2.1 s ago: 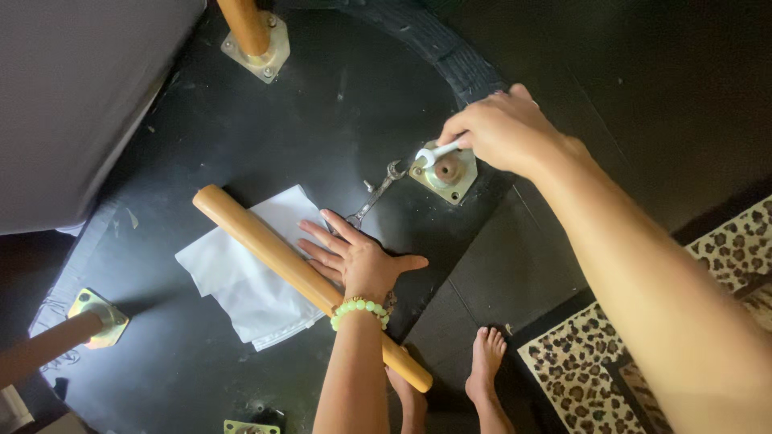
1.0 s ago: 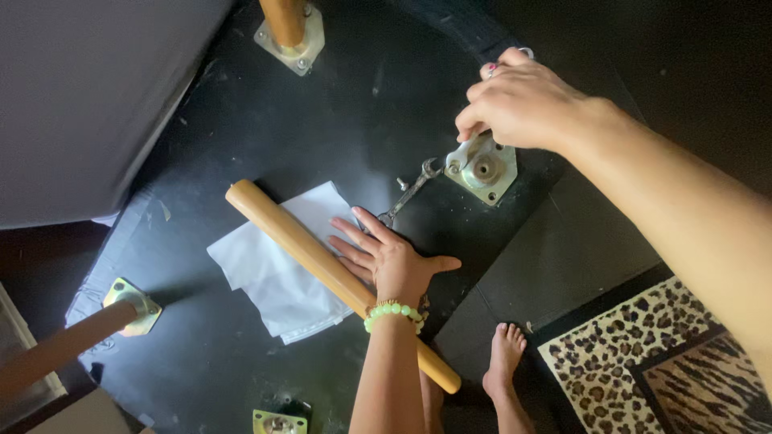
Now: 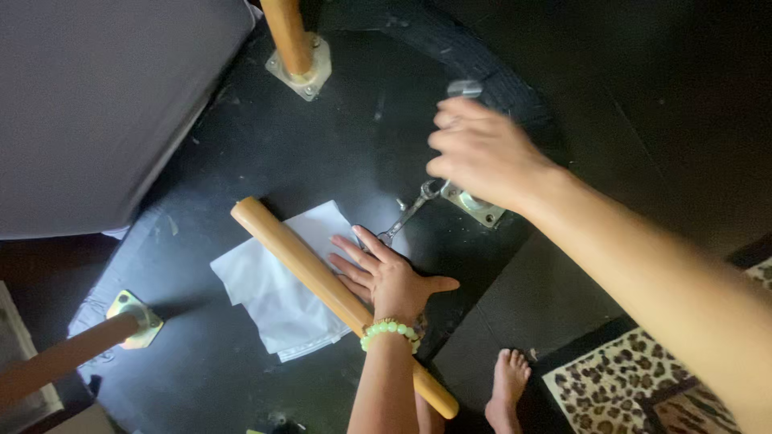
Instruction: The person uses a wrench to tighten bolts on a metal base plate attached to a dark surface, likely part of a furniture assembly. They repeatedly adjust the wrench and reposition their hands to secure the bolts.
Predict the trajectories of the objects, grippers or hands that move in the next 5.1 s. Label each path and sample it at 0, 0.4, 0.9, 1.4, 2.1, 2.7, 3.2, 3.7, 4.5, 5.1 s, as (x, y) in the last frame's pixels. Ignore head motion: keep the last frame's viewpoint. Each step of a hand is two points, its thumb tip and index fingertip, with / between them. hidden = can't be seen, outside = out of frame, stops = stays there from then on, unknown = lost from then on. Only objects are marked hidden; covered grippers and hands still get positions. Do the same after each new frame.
bright silver combination wrench: (457, 139) (449, 234) (420, 243) (394, 251) (375, 260) stops
darker steel open-ended wrench: (410, 212) (410, 212) (410, 212) (399, 220) (488, 222) (502, 203) (496, 228) (477, 221) (470, 223) (479, 212)
left hand: (459, 280)/(349, 230) (451, 279)/(342, 227) (389, 213)/(377, 202) (388, 221)/(367, 212) (466, 278)/(433, 241) (486, 317)/(438, 240) (485, 317)/(440, 240) (488, 318)/(444, 238) (482, 294)/(403, 228) (470, 317)/(392, 232)
right hand: (450, 162)/(447, 166) (452, 244)/(445, 222) (425, 260)/(418, 219) (405, 264)/(398, 233) (460, 209)/(452, 213) (486, 186)/(476, 181) (483, 203)/(462, 198) (464, 214)/(458, 190) (464, 217)/(456, 195) (469, 212)/(453, 197)

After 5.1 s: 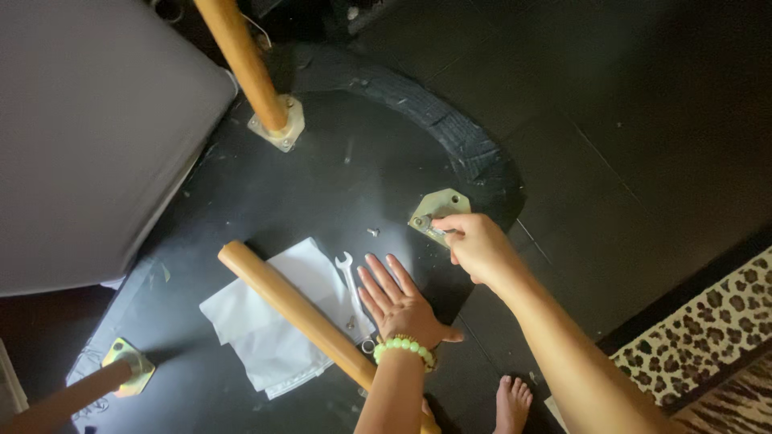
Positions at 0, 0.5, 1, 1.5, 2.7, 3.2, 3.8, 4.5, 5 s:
darker steel open-ended wrench: (451, 235) (451, 220) (443, 206) (456, 229) (443, 232) (437, 223) (456, 233) (464, 217) (462, 199)
left hand: (463, 338)/(382, 260) (460, 336)/(379, 259) (458, 337)/(380, 261) (460, 330)/(386, 253) (461, 316)/(387, 245) (436, 287)/(393, 241) (458, 319)/(394, 248) (466, 322)/(397, 248) (468, 320)/(397, 246)
right hand: (452, 236)/(436, 223) (447, 219)/(433, 214) (440, 206)/(432, 206) (452, 235)/(445, 221) (441, 229)/(437, 214) (434, 221)/(431, 207) (452, 235)/(448, 220) (455, 214)/(448, 205) (453, 197)/(445, 196)

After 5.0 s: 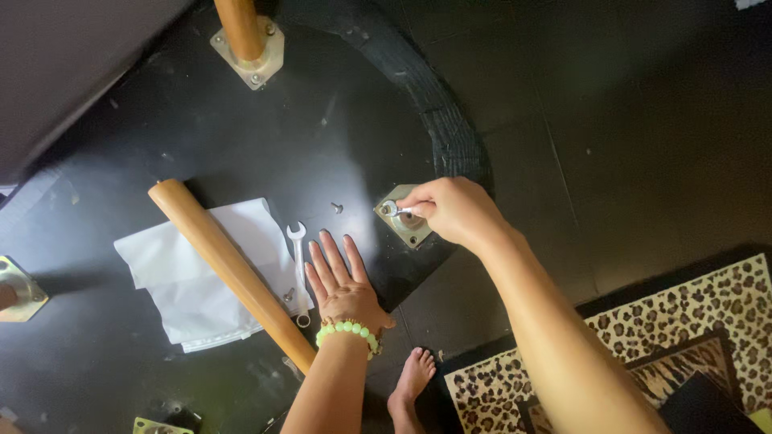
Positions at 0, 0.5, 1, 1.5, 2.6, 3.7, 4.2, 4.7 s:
darker steel open-ended wrench: (419, 211) (400, 176) (405, 178) (412, 185) (405, 187) (415, 195) stops
left hand: (392, 323)/(340, 237) (392, 323)/(341, 237) (363, 313)/(342, 239) (357, 308)/(338, 237) (363, 316)/(340, 242) (367, 309)/(343, 238) (368, 312)/(346, 243) (363, 304)/(349, 239)
right hand: (411, 207)/(403, 202) (400, 171)/(398, 177) (397, 179)/(398, 180) (403, 174)/(397, 182) (404, 184)/(399, 187) (433, 192)/(405, 194) (430, 204)/(409, 205) (416, 199)/(411, 199)

